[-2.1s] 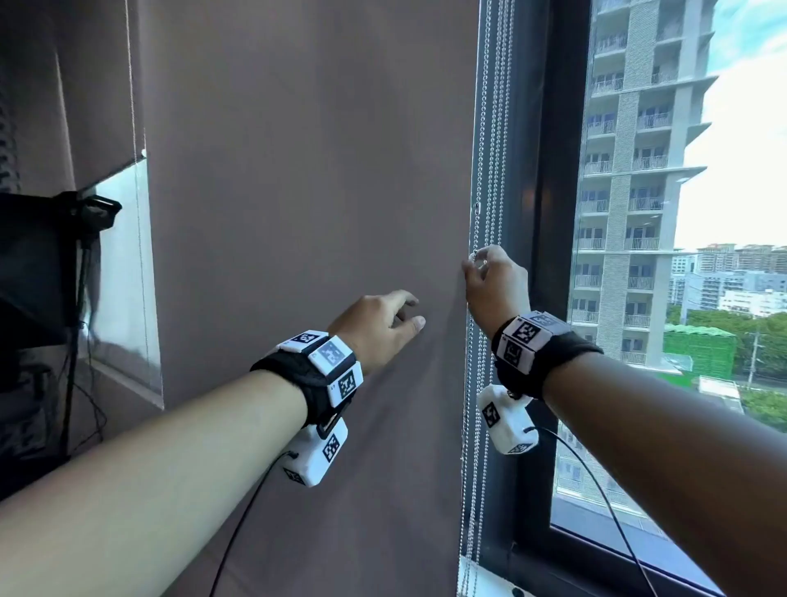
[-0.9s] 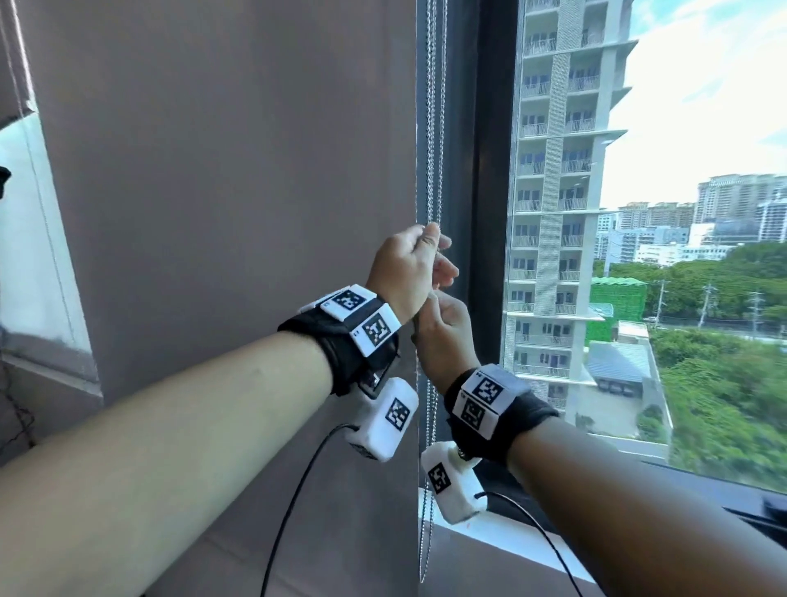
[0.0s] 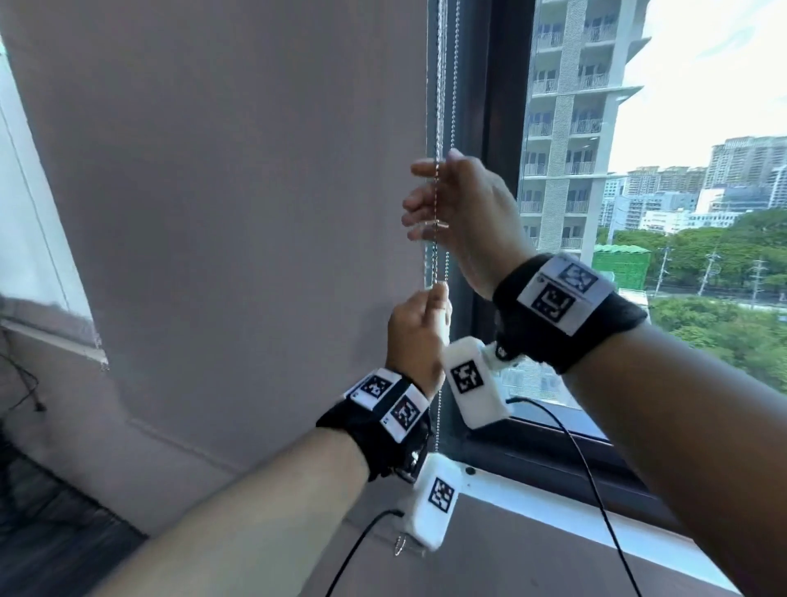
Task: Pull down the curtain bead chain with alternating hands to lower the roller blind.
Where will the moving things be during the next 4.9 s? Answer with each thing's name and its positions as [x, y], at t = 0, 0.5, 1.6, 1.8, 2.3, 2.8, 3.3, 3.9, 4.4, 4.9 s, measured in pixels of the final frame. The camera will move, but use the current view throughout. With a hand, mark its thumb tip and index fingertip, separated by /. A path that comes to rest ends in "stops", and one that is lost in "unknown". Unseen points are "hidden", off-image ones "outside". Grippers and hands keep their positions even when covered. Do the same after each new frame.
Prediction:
silver bead chain: [438, 273] [411, 319] [421, 293] [423, 284] [415, 305] [416, 323] [436, 306] [412, 310] [412, 339] [418, 286]
gray-brown roller blind: [234, 234] [235, 249] [244, 246] [243, 243] [235, 238] [244, 245] [244, 225] [243, 224] [239, 213] [239, 193]
left hand: [441, 285]/[440, 321] [408, 338]/[428, 372] [419, 267]/[428, 297] [424, 275]/[441, 289] [418, 323]/[423, 349] [406, 355]/[425, 365] [420, 260]/[455, 268] [410, 317]/[420, 343] [411, 368]/[416, 392] [405, 355]/[428, 368]
right hand: [446, 156]/[414, 175] [410, 209]/[414, 253] [439, 334]/[418, 310] [440, 243]/[412, 236] [412, 197]/[415, 233] [416, 252]/[424, 293] [427, 314]/[429, 355] [407, 410]/[411, 423] [420, 246]/[393, 274] [412, 285]/[409, 328]

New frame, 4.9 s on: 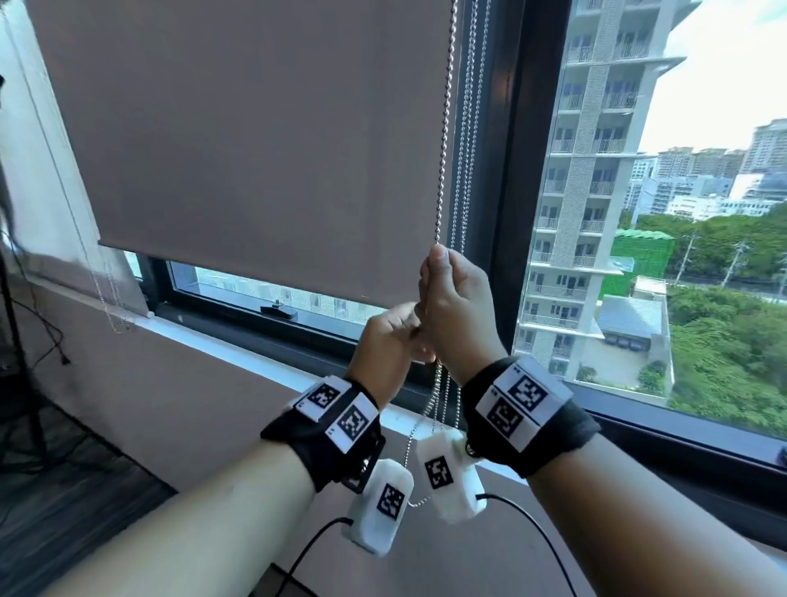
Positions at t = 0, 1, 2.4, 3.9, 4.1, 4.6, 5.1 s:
silver bead chain: [438, 246] [437, 253] [436, 241] [446, 214] [445, 229] [433, 250] [438, 234]
gray-brown roller blind: [258, 142] [253, 94] [254, 61] [248, 14] [251, 11] [240, 1] outside
left hand: [419, 318]/[442, 332] [435, 283]/[445, 298] [435, 199]/[449, 231] [407, 253]/[443, 277] [420, 207]/[460, 224] [440, 182]/[453, 201] [435, 249]/[447, 258]
right hand: [431, 245]/[426, 290] [468, 224]/[435, 211] [419, 292]/[429, 333] [444, 204]/[443, 248] [441, 233]/[428, 275] [420, 263]/[430, 304] [457, 209]/[430, 193]

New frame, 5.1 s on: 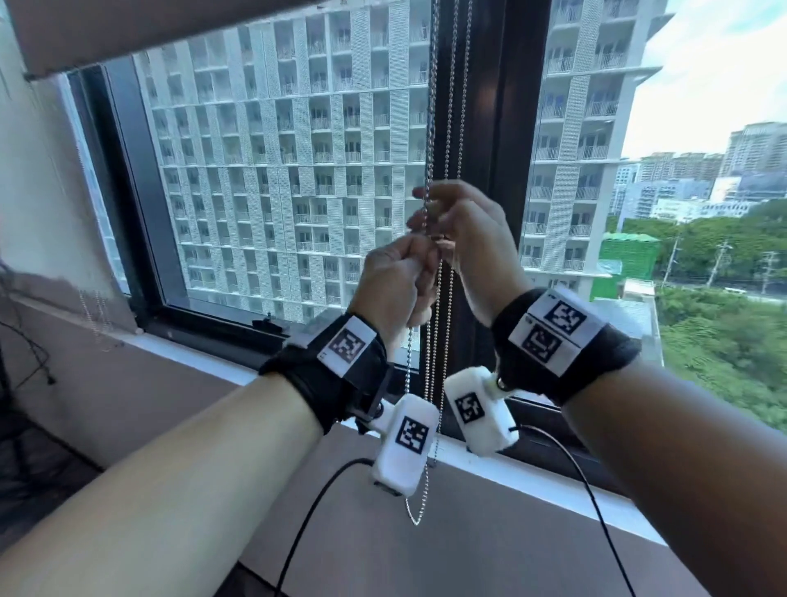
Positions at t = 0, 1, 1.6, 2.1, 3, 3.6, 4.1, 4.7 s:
silver bead chain: [425, 246] [428, 229] [436, 255] [415, 263] [452, 236] [442, 261] [430, 247] [438, 243]
gray-brown roller blind: [160, 22] outside hidden hidden hidden hidden hidden hidden
left hand: [423, 260]/[436, 270] [396, 215]/[429, 243] [435, 231]/[448, 255] [414, 286]/[422, 300] [411, 249]/[441, 279] [440, 228]/[454, 238] [430, 280]/[441, 283] [428, 270]/[445, 290]
right hand: [444, 221]/[417, 205] [423, 215]/[415, 255] [420, 306]/[423, 342] [432, 234]/[415, 218] [454, 194]/[449, 243] [427, 300]/[432, 341] [460, 181]/[431, 185] [446, 164]/[441, 201]

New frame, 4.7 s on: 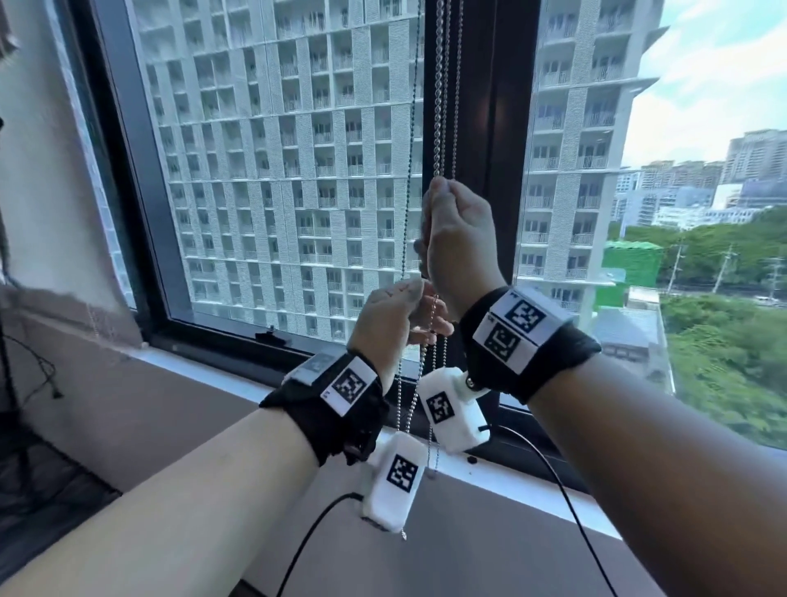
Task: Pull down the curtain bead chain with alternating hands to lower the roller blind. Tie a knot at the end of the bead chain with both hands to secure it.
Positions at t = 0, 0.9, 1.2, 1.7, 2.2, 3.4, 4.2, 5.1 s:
silver bead chain: [432, 259] [421, 265] [419, 259] [424, 282] [433, 248] [435, 254] [418, 251] [432, 238]
left hand: [423, 284]/[439, 303] [420, 241]/[433, 249] [418, 283]/[429, 292] [426, 328]/[445, 351] [401, 221]/[436, 236] [434, 224]/[433, 236] [420, 226]/[410, 207] [410, 202]/[430, 235]
right hand: [437, 184]/[433, 220] [429, 315]/[412, 321] [442, 243]/[417, 230] [417, 193]/[429, 223] [424, 247]/[418, 281] [442, 290]/[441, 310] [415, 281]/[415, 294] [442, 238]/[452, 247]

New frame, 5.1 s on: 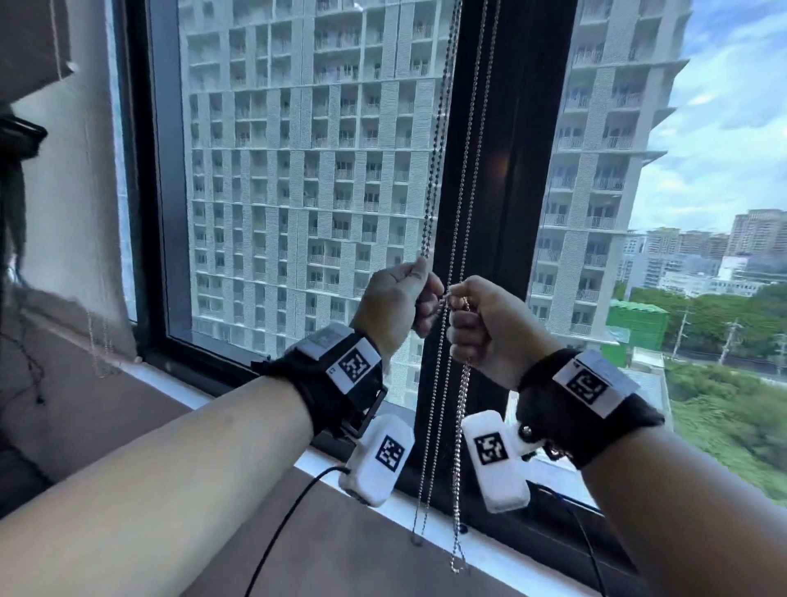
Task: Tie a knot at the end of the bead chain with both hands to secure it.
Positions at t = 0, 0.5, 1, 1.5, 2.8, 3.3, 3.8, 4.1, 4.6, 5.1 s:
silver bead chain: [443, 295] [454, 263] [458, 252] [453, 260] [452, 270] [444, 279] [447, 289] [442, 286] [443, 303] [446, 312]
left hand: [424, 258]/[441, 293] [448, 293]/[442, 279] [436, 254]/[433, 278] [452, 265]/[453, 297] [405, 343]/[393, 369] [434, 295]/[432, 292] [434, 325]/[435, 334] [436, 304]/[435, 316] [444, 338]/[453, 358] [453, 354]/[456, 370]
right hand: [452, 296]/[462, 307] [444, 238]/[434, 261] [449, 242]/[438, 265] [451, 246]/[437, 267] [449, 287]/[447, 286] [439, 295]/[440, 279] [453, 275]/[458, 244] [438, 278]/[450, 246] [439, 291]/[449, 273] [434, 298]/[431, 323]

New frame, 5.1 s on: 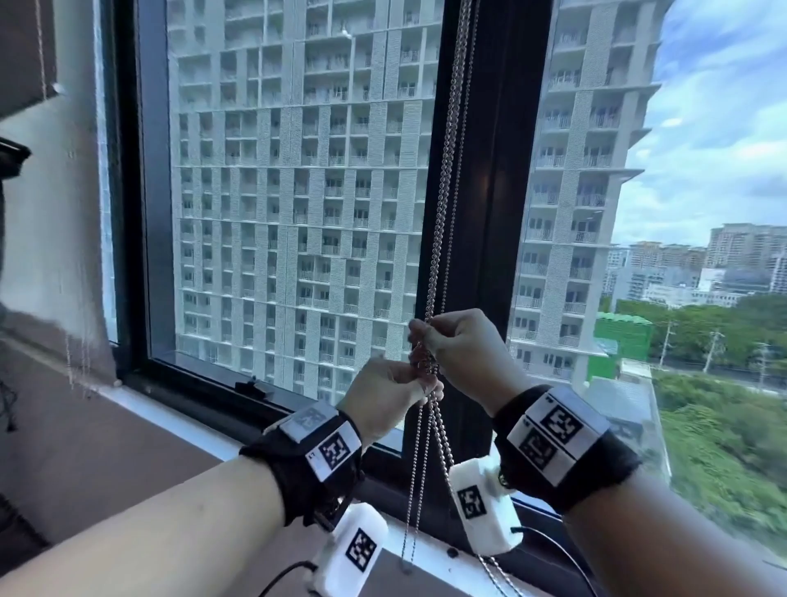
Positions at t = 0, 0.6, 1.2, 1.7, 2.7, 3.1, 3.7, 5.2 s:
silver bead chain: [427, 332] [408, 306] [404, 299] [422, 294] [431, 283] [436, 288] [432, 283] [441, 310]
left hand: [435, 374]/[439, 391] [413, 278]/[427, 293] [398, 292]/[420, 293] [422, 299]/[421, 294] [417, 290]/[422, 306] [438, 303]/[445, 321] [419, 304]/[427, 321] [427, 338]/[428, 346]
right hand: [414, 319]/[412, 344] [400, 338]/[397, 368] [435, 287]/[424, 304] [405, 275]/[412, 297] [423, 283]/[424, 291] [432, 284]/[429, 288] [426, 275]/[421, 290] [436, 300]/[449, 281]

